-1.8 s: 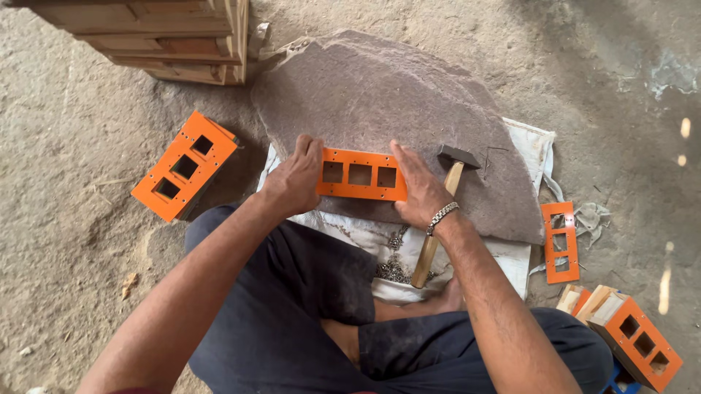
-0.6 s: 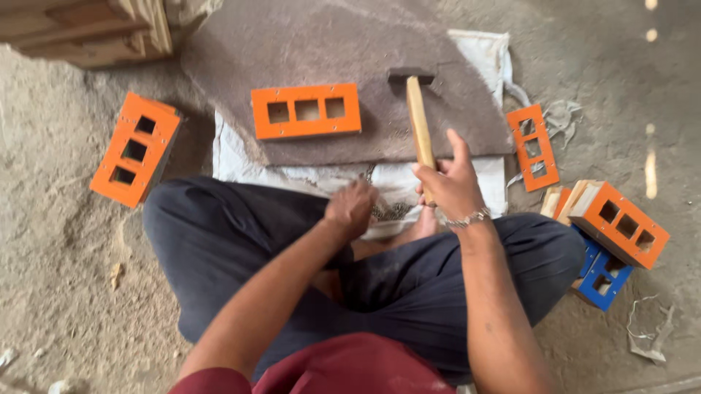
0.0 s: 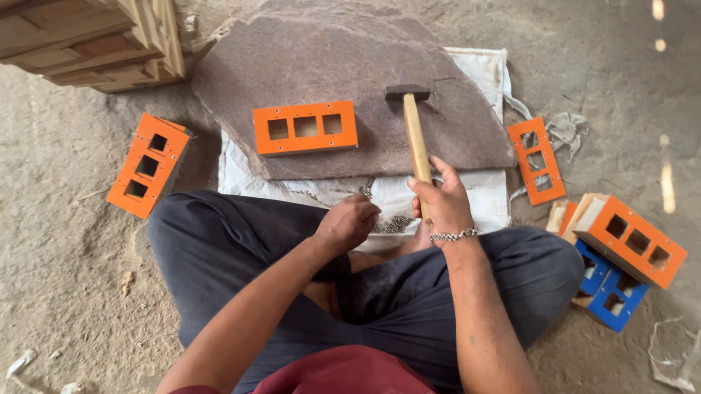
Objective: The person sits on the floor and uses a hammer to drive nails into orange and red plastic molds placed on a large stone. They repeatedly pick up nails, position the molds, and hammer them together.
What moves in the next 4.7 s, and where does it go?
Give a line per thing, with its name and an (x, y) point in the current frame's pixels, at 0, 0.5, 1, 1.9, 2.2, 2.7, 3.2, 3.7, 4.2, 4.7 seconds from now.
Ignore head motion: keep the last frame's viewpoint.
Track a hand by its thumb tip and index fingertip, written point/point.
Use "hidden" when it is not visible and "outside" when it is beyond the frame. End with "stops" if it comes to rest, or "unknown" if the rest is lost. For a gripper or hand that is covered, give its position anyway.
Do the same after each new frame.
hammer with wooden handle: (415, 137) (406, 133) (399, 119) (356, 118) (345, 118) (343, 120) (483, 144) (358, 113) (411, 143) (420, 150)
wooden box with orange three-hole plate: (306, 127) (306, 127) (306, 127) (306, 127) (306, 127) (306, 127) (306, 127) (306, 127) (310, 124) (330, 118)
left hand: (376, 216)/(377, 214) (318, 100)/(320, 94) (323, 91)/(323, 87) (320, 97)/(318, 72) (319, 96)/(304, 64) (318, 96)/(299, 61) (300, 90)/(287, 60) (299, 95)/(291, 73) (264, 147)/(263, 84) (336, 169)/(335, 140)
right hand: (412, 182)/(428, 157) (395, 177)/(409, 153) (393, 155)/(401, 137) (365, 178)/(377, 139) (358, 173)/(365, 135) (359, 175)/(367, 135) (489, 126)/(581, 52) (365, 175)/(384, 138) (400, 167)/(422, 146) (412, 168)/(422, 150)

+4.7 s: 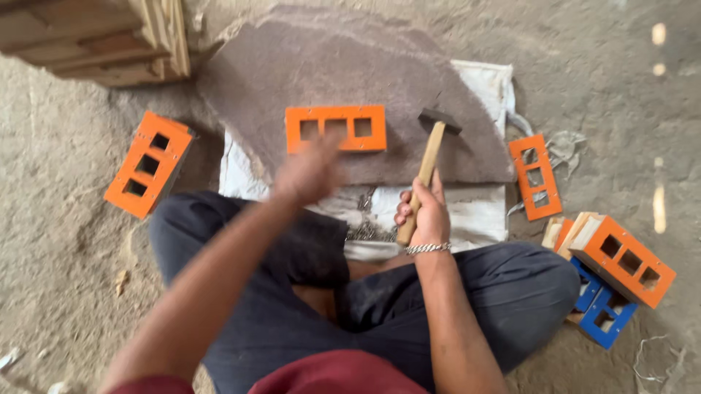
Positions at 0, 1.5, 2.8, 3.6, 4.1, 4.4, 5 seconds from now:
hammer with wooden handle: (427, 164) (411, 159) (341, 136) (319, 124) (320, 127) (331, 110) (352, 117)
left hand: (343, 178)/(344, 150) (294, 102)/(299, 96) (290, 102)/(291, 100) (289, 100)/(273, 75) (292, 101)/(270, 75) (281, 103)/(263, 75) (276, 100)/(263, 81)
right hand: (418, 181)/(428, 163) (403, 178)/(414, 158) (342, 193)/(358, 157) (327, 178)/(335, 141) (332, 179)/(338, 143) (342, 171)/(352, 137) (353, 177)/(367, 144)

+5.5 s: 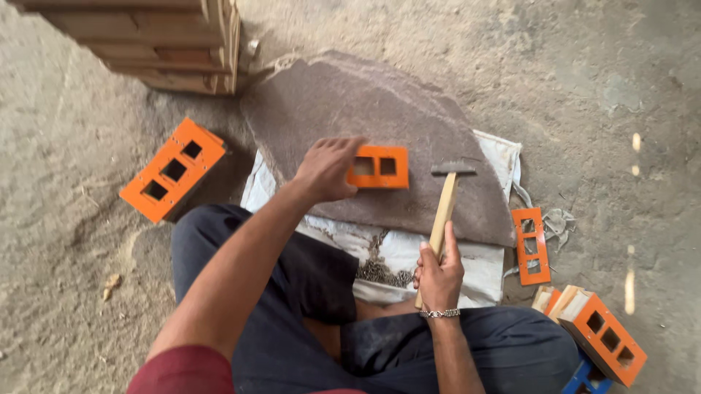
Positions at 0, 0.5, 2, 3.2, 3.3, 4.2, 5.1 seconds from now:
hammer with wooden handle: (444, 213) (448, 221) (432, 224) (427, 194) (415, 198) (407, 181) (414, 175)
left hand: (352, 187)/(364, 135) (349, 200)/(376, 159) (390, 233)/(388, 230) (379, 154)/(382, 150) (376, 154)/(381, 149) (375, 151)/(366, 122) (358, 150)/(355, 125)
right hand: (421, 247)/(448, 223) (432, 244)/(453, 224) (418, 251)/(438, 225) (412, 243)/(434, 216) (405, 245)/(423, 216) (402, 231)/(418, 202) (399, 230)/(419, 201)

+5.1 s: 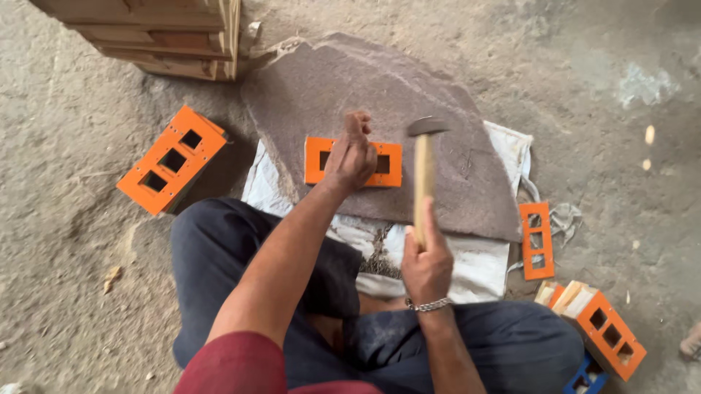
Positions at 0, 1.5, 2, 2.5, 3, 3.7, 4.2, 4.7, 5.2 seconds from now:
hammer with wooden handle: (423, 175) (444, 225) (440, 222) (400, 197) (363, 179) (369, 178) (354, 175) (433, 233) (428, 248)
wooden box with orange three-hole plate: (354, 162) (354, 162) (354, 162) (354, 162) (354, 162) (354, 162) (354, 162) (350, 166) (497, 186)
left hand: (365, 146)/(362, 120) (349, 173)/(348, 176) (332, 145)/(336, 137) (333, 146)/(334, 142) (329, 144)/(322, 121) (326, 145)/(312, 118) (307, 142)/(304, 133) (345, 199)/(355, 146) (502, 233)/(504, 190)
right hand: (406, 232)/(428, 202) (431, 247)/(449, 224) (425, 245)/(447, 222) (391, 254)/(413, 219) (365, 235)/(377, 198) (369, 231)/(385, 195) (358, 226)/(369, 190) (410, 262)/(435, 243) (418, 257)/(432, 239)

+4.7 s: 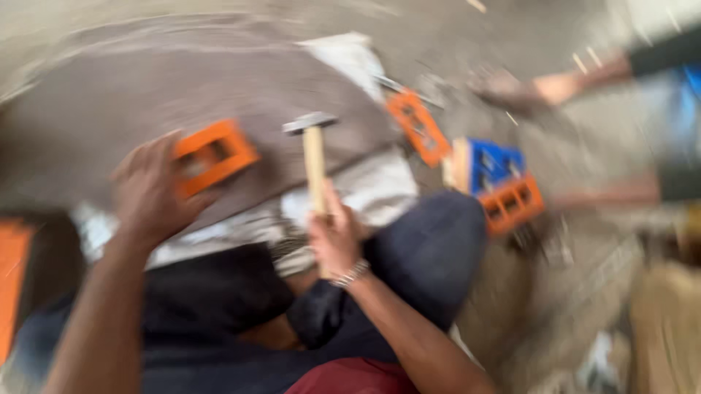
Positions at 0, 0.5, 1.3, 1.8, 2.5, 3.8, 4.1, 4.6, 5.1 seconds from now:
hammer with wooden handle: (315, 175) (316, 191) (327, 188) (309, 167) (311, 171) (292, 154) (219, 182) (249, 156) (296, 141)
wooden box with orange three-hole plate: (199, 162) (348, 95) (492, 161) (492, 161) hidden hidden hidden hidden hidden
open wooden box: hidden hidden hidden outside (211, 163) (194, 154) (213, 142) (215, 142) (192, 145)
orange three-hole plate: (9, 279) (9, 279) (9, 279) (9, 279) (9, 279) (9, 279) (9, 279) (9, 279) (2, 253)
left hand: (209, 198)/(176, 141) (367, 137)/(348, 95) (373, 136)/(368, 107) outside (211, 206)/(204, 196) (187, 184)/(165, 150) (189, 183)/(161, 169) (190, 178)/(171, 170) (41, 275)/outside
right hand: (311, 214)/(325, 182) (312, 206)/(322, 180) (324, 189)/(329, 171) (304, 198)/(315, 169) (308, 200)/(317, 170) (311, 213)/(313, 173) (275, 250)/(263, 217) (278, 218)/(278, 172) (291, 169)/(299, 141)

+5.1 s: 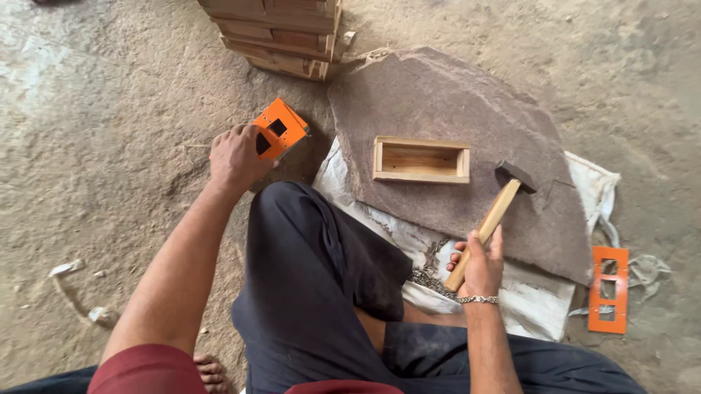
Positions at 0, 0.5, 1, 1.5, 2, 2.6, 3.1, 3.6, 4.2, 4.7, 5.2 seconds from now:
hammer with wooden handle: (493, 219) (490, 221) (490, 218) (490, 218) (490, 218) (490, 224) (515, 228) (511, 228) (505, 223) (504, 222) (482, 200)
orange three-hole plate: (268, 136) (423, 159) (419, 160) stops
left hand: (277, 165)/(256, 130) (421, 186)/(427, 149) (395, 188)/(369, 150) (369, 182)/(379, 125) (373, 168)/(386, 133) (415, 271)/(419, 258) (433, 297)/(430, 291) (451, 217)/(453, 213) (449, 154)/(451, 149) (452, 158)/(453, 155) (450, 154)/(456, 136)
right hand: (473, 235)/(494, 220) (467, 242)/(501, 231) (435, 184)/(479, 158) (444, 206)/(461, 143) (452, 195)/(462, 130) (453, 257)/(492, 253) (507, 269)/(514, 258) (496, 263)/(503, 252) (489, 258)/(496, 247) (494, 247)/(505, 227) (467, 256)/(493, 226)

